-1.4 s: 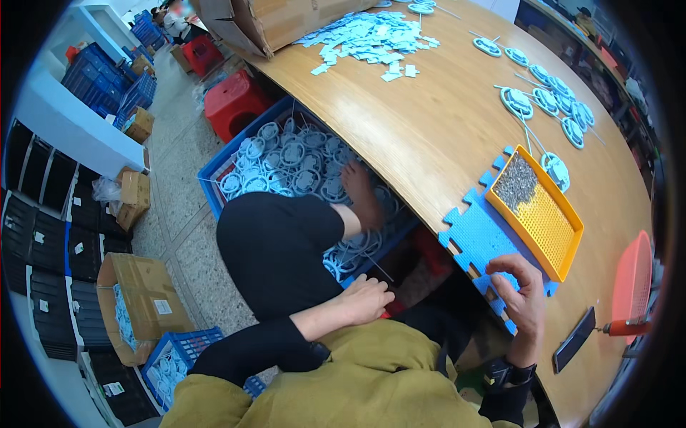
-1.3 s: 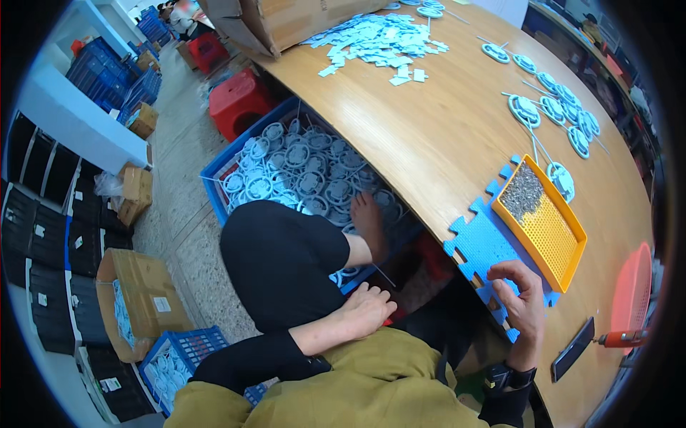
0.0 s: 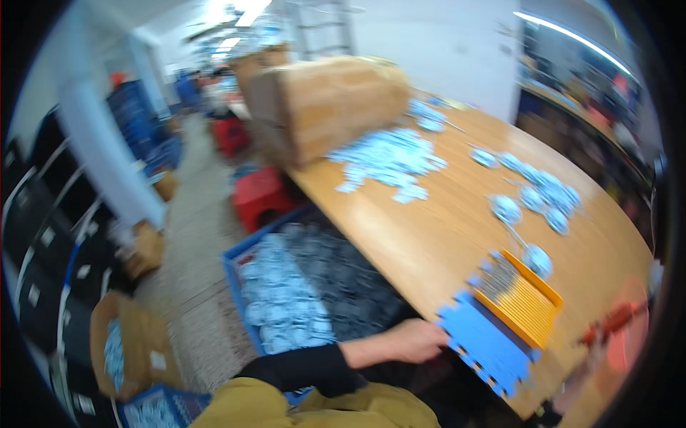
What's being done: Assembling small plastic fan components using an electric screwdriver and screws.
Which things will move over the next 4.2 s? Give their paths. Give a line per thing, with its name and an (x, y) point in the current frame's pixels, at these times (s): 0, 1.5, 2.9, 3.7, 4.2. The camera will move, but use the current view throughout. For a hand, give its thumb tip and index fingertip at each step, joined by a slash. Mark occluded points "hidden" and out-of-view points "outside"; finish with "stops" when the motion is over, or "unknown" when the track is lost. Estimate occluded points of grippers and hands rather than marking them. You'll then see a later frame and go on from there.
orange electric screwdriver: (613, 322) hidden (594, 326) (596, 283) (595, 286)
light blue plastic wheel with rod: (510, 162) (510, 162) hidden (464, 324) (470, 326)
left hand: (439, 349)/(445, 347) (526, 182)/(519, 163) (482, 184)/(483, 183) (444, 311)/(454, 303) (458, 341)/(477, 317)
right hand: (601, 344)/(603, 338) (603, 353)/(603, 357) (583, 325)/(587, 311) (574, 270)/(580, 268) (581, 270)/(583, 273)

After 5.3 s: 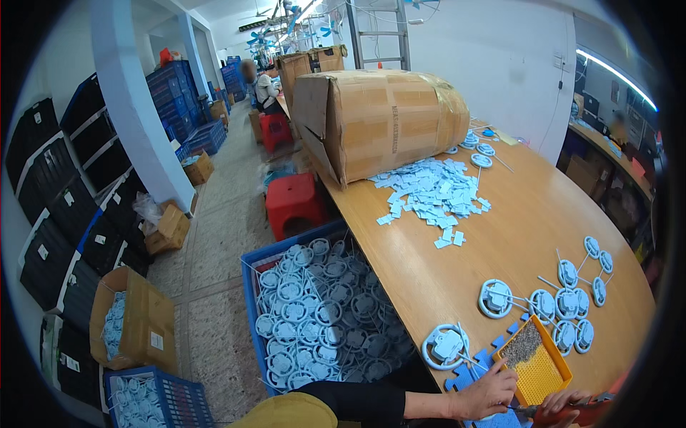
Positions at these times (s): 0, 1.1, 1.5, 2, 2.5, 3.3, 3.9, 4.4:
orange electric screwdriver: (573, 408) (564, 405) (573, 407) hidden outside (561, 411) (581, 406) (605, 377)
light blue plastic wheel with rod: (445, 347) (445, 347) (445, 347) (445, 347) (445, 347) (445, 347) (447, 342) (394, 284)
light blue plastic wheel with rod: hidden (488, 399) (493, 401) (491, 395) (491, 395) (495, 400) (511, 389) (511, 389)
left hand: (503, 411)/(501, 403) (477, 418)/(501, 386) (485, 418)/(505, 394) outside/(482, 426) outside/(483, 427) (476, 416)/(501, 392) (459, 390)/(487, 361) (418, 287)/(423, 274)
right hand: (569, 418)/(578, 396) (541, 403)/(542, 392) (568, 418)/(560, 394) unknown

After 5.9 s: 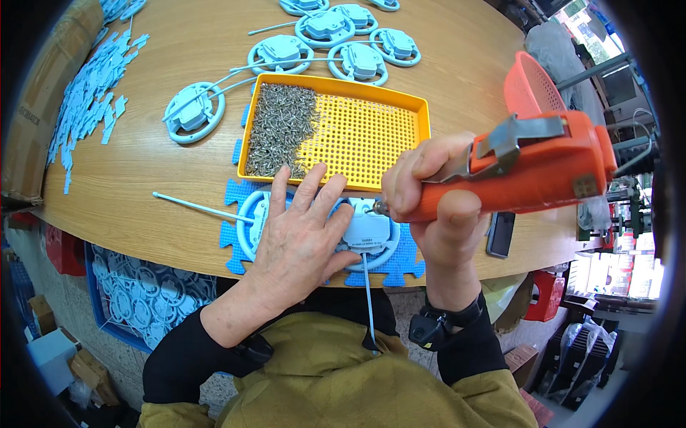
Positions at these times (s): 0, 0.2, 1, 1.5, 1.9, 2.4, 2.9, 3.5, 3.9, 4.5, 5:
orange electric screwdriver: (509, 171) (493, 140) (476, 68) (456, 65) (475, 65) (442, 64) (503, 84) (465, 200) (521, 156) (449, 76) (489, 91)
light blue plastic wheel with rod: (194, 111) (194, 111) (192, 116) (244, 255) (296, 239) (312, 232) (318, 228) (318, 228) (227, 289) hidden hidden
light blue plastic wheel with rod: (281, 56) (281, 56) (281, 56) (281, 56) (281, 56) (281, 56) (281, 56) (281, 56) (281, 56) (262, 54) (264, 248)
left hand: (348, 258)/(348, 212) (340, 257)/(338, 214) (199, 131)/(199, 87) (246, 250)/(224, 203) (296, 283)/(295, 222) (322, 264)/(299, 215) (326, 259)/(305, 205) (327, 253)/(306, 204) (240, 317)/(203, 249) (233, 78)/(228, 80) (212, 261)/(203, 257)
right hand: (468, 204)/(421, 157) (467, 178)/(413, 146) (458, 70)/(423, 55) (427, 60)/(402, 62) (464, 66)/(415, 54) (418, 60)/(387, 62) (552, 104)/(444, 48) (416, 256)/(376, 175) (530, 186)/(453, 126) (443, 75)/(401, 69) (495, 89)/(440, 64)

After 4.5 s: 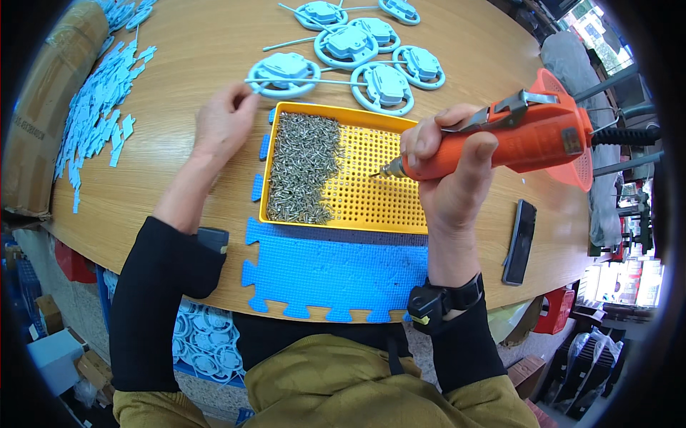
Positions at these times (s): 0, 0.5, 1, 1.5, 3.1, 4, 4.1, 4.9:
orange electric screwdriver: (498, 139) (540, 169) (508, 341) (497, 359) (557, 230) (569, 272) (567, 268) (578, 266)
light blue plastic wheel with rod: (284, 75) (295, 297) (339, 288) (343, 288) (73, 303) (352, 286) (353, 285) (360, 278)
small light blue battery cover: hidden (293, 295) (339, 301) (343, 299) (51, 357) (352, 302) (353, 301) (359, 290)
left hand: (254, 100)/(248, 102) (238, 300)/(230, 298) (344, 313)/(344, 261) (352, 309)/(346, 263) (144, 353)/(63, 275) (356, 305)/(368, 277) (355, 304)/(366, 276) (357, 295)/(368, 255)
right hand: (496, 145)/(446, 118) (549, 175)/(492, 126) (518, 390)/(449, 298) (455, 414)/(422, 314) (574, 249)/(546, 203) (606, 332)/(539, 192) (605, 329)/(535, 189) (619, 297)/(568, 206)

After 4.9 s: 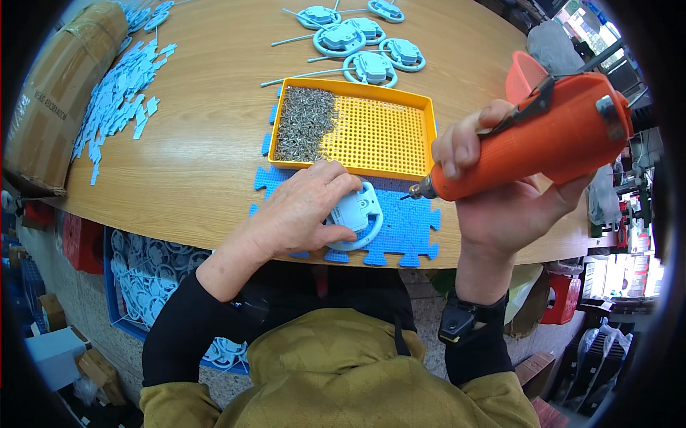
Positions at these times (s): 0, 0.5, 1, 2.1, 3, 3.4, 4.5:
orange electric screwdriver: (531, 139) (478, 143) (473, 134) (511, 156) (508, 166) (527, 180) (522, 151)
light blue plastic wheel with rod: (352, 213) (355, 213) (356, 215) (356, 220) (346, 215) (329, 205) (352, 224)
small light blue battery cover: (348, 211) (353, 213) (354, 213) (355, 216) (247, 169) stops
left hand: (350, 235)/(358, 193) (356, 235)/(354, 195) (357, 234)/(357, 194) (354, 233)/(359, 202) (346, 240)/(333, 189) (336, 235)/(307, 185) (349, 250)/(347, 202)
right hand: (594, 171)/(494, 86) (459, 163)/(414, 132) (427, 151)/(402, 140) (519, 167)/(458, 135) (528, 191)/(462, 142) (565, 205)/(486, 152) (584, 196)/(485, 103)

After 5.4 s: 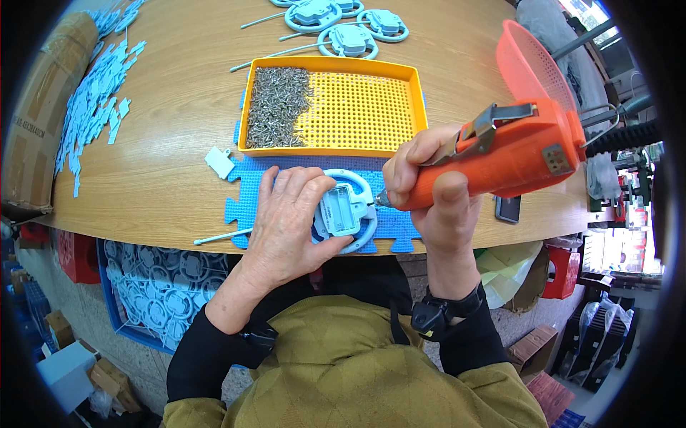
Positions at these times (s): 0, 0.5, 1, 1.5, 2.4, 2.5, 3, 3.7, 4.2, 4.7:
orange electric screwdriver: (493, 158) (511, 142) (521, 128) (452, 100) (543, 144) (534, 194) (501, 215) (485, 226) (569, 187) (517, 106)
light blue plastic wheel with rod: (342, 211) (341, 211) (342, 208) (341, 211) (339, 211) (342, 209) (336, 197) (333, 196) (329, 196) (325, 196)
left hand: (339, 236)/(335, 184) (343, 239)/(337, 185) (352, 239)/(332, 175) (345, 242)/(327, 185) (344, 227)/(342, 170) (343, 246)/(344, 182) (342, 239)/(335, 173) (340, 236)/(327, 167) (372, 212)/(365, 203) (334, 119)/(325, 119)
right hand: (454, 187)/(419, 146) (494, 181)/(425, 142) (517, 164)/(437, 106) (416, 119)/(379, 107) (553, 201)/(449, 141) (522, 263)/(440, 182) (471, 262)/(415, 193) (408, 273)/(391, 204) (602, 249)/(520, 152) (543, 128)/(451, 83)

